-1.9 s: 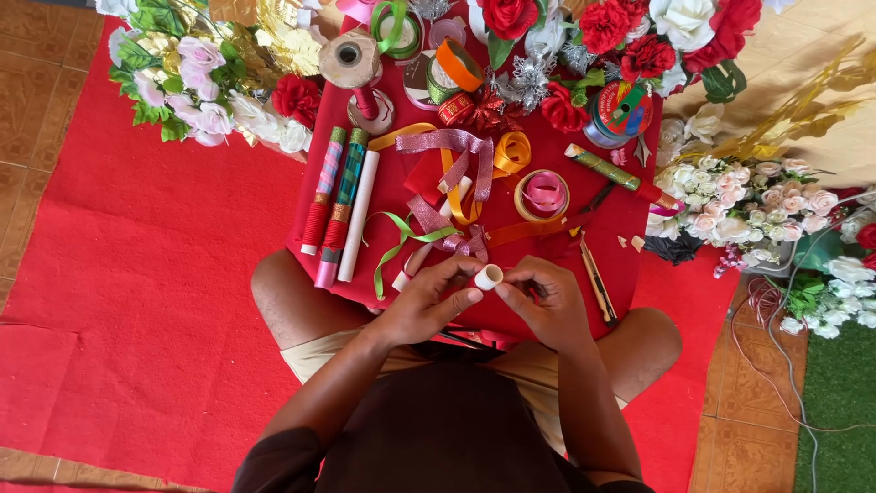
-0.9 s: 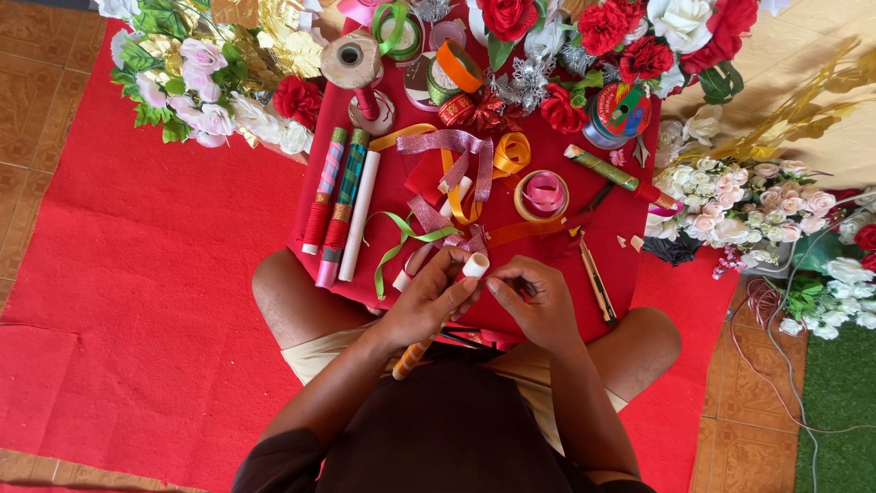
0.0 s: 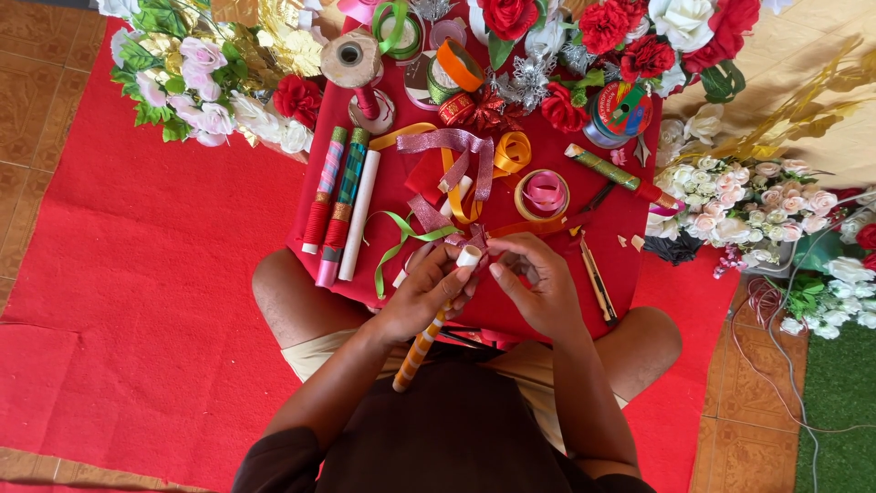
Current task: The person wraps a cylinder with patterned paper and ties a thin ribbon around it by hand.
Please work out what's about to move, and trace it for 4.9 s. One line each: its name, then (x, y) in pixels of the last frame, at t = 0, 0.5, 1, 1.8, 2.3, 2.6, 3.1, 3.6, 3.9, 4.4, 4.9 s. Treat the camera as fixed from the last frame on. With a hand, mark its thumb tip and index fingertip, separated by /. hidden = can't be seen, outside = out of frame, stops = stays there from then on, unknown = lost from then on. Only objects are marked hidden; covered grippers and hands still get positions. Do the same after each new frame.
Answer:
right hand: (493, 265)/(487, 241) (484, 273)/(483, 265) (479, 280)/(476, 270) (477, 286)/(476, 276) (480, 288)/(478, 280) (480, 289)/(474, 280) (480, 285)/(478, 278) (485, 273)/(483, 276) stops

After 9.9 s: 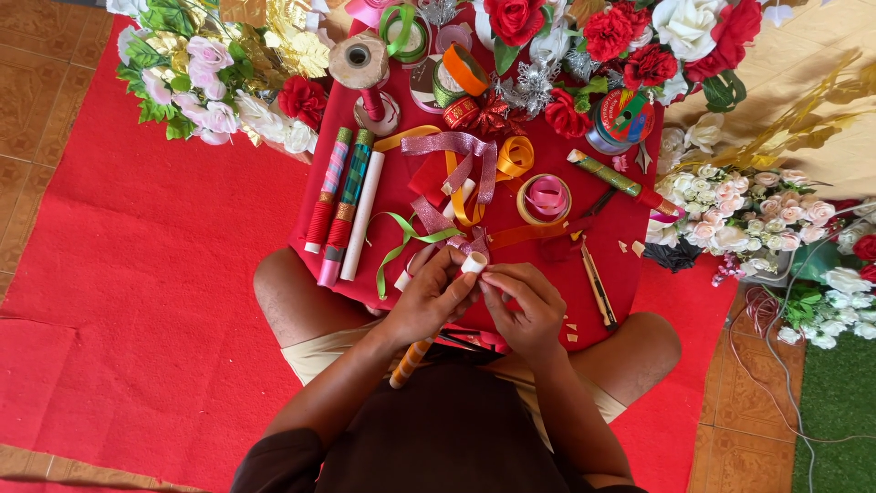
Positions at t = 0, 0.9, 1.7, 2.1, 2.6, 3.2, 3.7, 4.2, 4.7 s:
right hand: (481, 276)/(479, 278) (480, 280)/(483, 279) (471, 290)/(481, 284) (473, 287)/(483, 281) (481, 289)/(485, 286) (485, 287)/(483, 286) (485, 294)/(487, 291) stops

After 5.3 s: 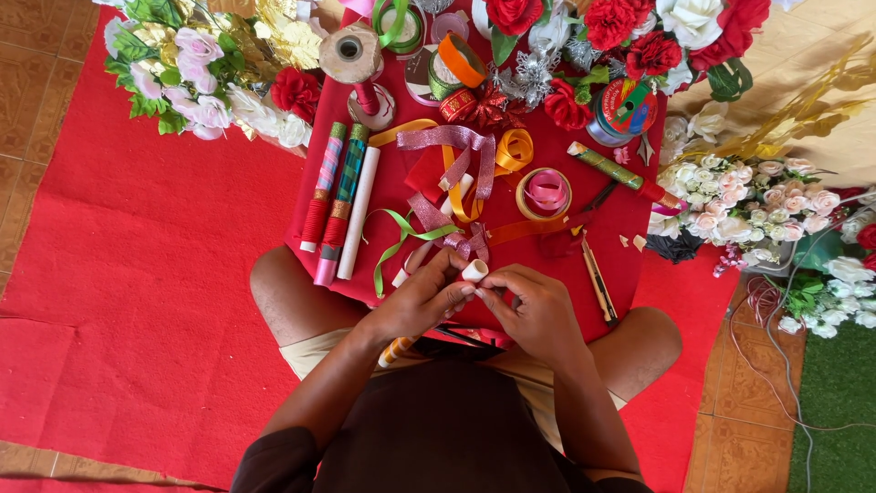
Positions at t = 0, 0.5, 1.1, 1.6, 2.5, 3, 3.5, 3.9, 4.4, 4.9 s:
left hand: (468, 285)/(468, 277) (470, 279)/(468, 272) (463, 271)/(467, 269) (463, 269)/(467, 269) (478, 265)/(470, 259) (467, 262)/(463, 260) (471, 262)/(464, 261) (474, 264)/(467, 262) (473, 261)/(469, 261) (465, 263)/(462, 263)
right hand: (483, 292)/(484, 290) (481, 289)/(482, 286) (475, 283)/(482, 269) (476, 271)/(476, 270) (473, 266)/(475, 264) (469, 265)/(469, 263) (476, 265)/(479, 267) (477, 265)/(474, 265) (472, 266)/(470, 259) (470, 266)/(464, 271)

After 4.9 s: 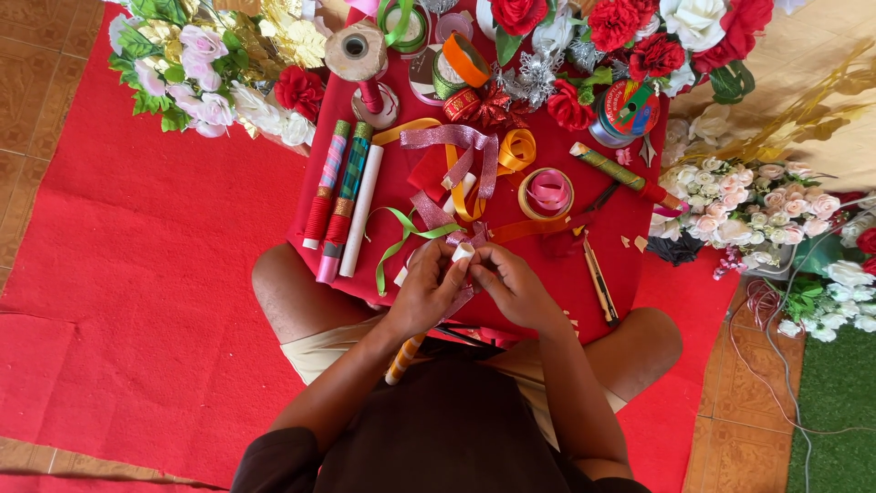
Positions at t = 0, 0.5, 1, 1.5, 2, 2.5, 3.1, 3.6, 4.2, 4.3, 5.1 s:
left hand: (467, 264)/(464, 263) (467, 262)/(461, 259) (468, 263)/(462, 260) (474, 262)/(465, 259) (463, 260)/(467, 261) (455, 254)/(466, 258) (459, 252)/(463, 255) (460, 250)/(467, 261) (457, 251)/(465, 256) (453, 248)/(466, 256) (462, 254)/(474, 265)
right hand: (472, 266)/(466, 271) (468, 271)/(467, 266) (470, 275)/(472, 269) (471, 273)/(477, 267) (474, 273)/(485, 268) (474, 265)/(465, 264) (477, 264)/(463, 265) (476, 264)/(469, 266) (476, 264)/(463, 266) (474, 263)/(462, 264) (480, 266)/(480, 272)

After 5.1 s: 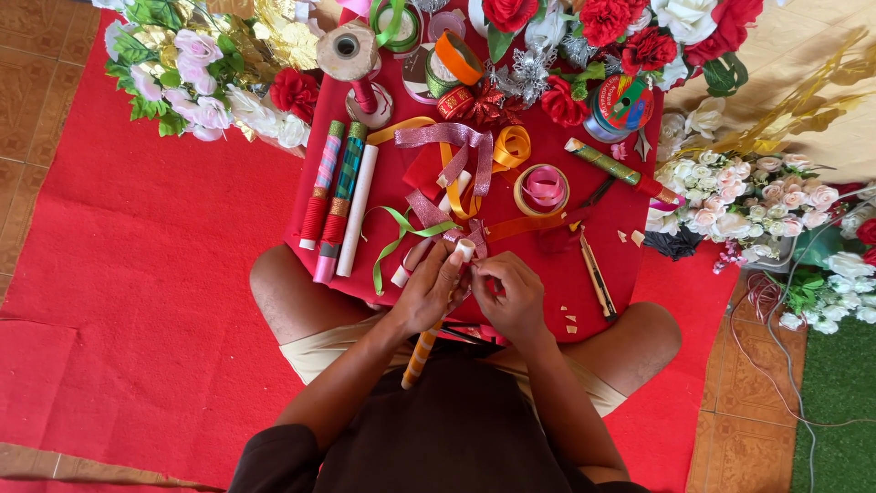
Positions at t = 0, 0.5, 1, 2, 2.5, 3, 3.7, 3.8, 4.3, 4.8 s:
white tube wrapped in orange patterned paper: (435, 318) (435, 319) (436, 319) (434, 320) (419, 325) (416, 324) stops
left hand: (457, 254)/(470, 264) (458, 255)/(470, 267) (455, 255)/(469, 267) (481, 289)/(480, 276) (469, 336)/(473, 329) (470, 345)/(473, 330) (472, 338)/(466, 323) (473, 336)/(466, 320) (468, 330)/(462, 321) (472, 324)/(463, 320)
right hand: (476, 265)/(476, 271) (478, 267)/(480, 272) (479, 268)/(474, 265) (503, 271)/(494, 260) (476, 321)/(469, 319) (475, 322)/(471, 319) (469, 319)/(468, 317) (469, 316)/(468, 314) (470, 317)/(472, 313) (471, 314)/(475, 310)

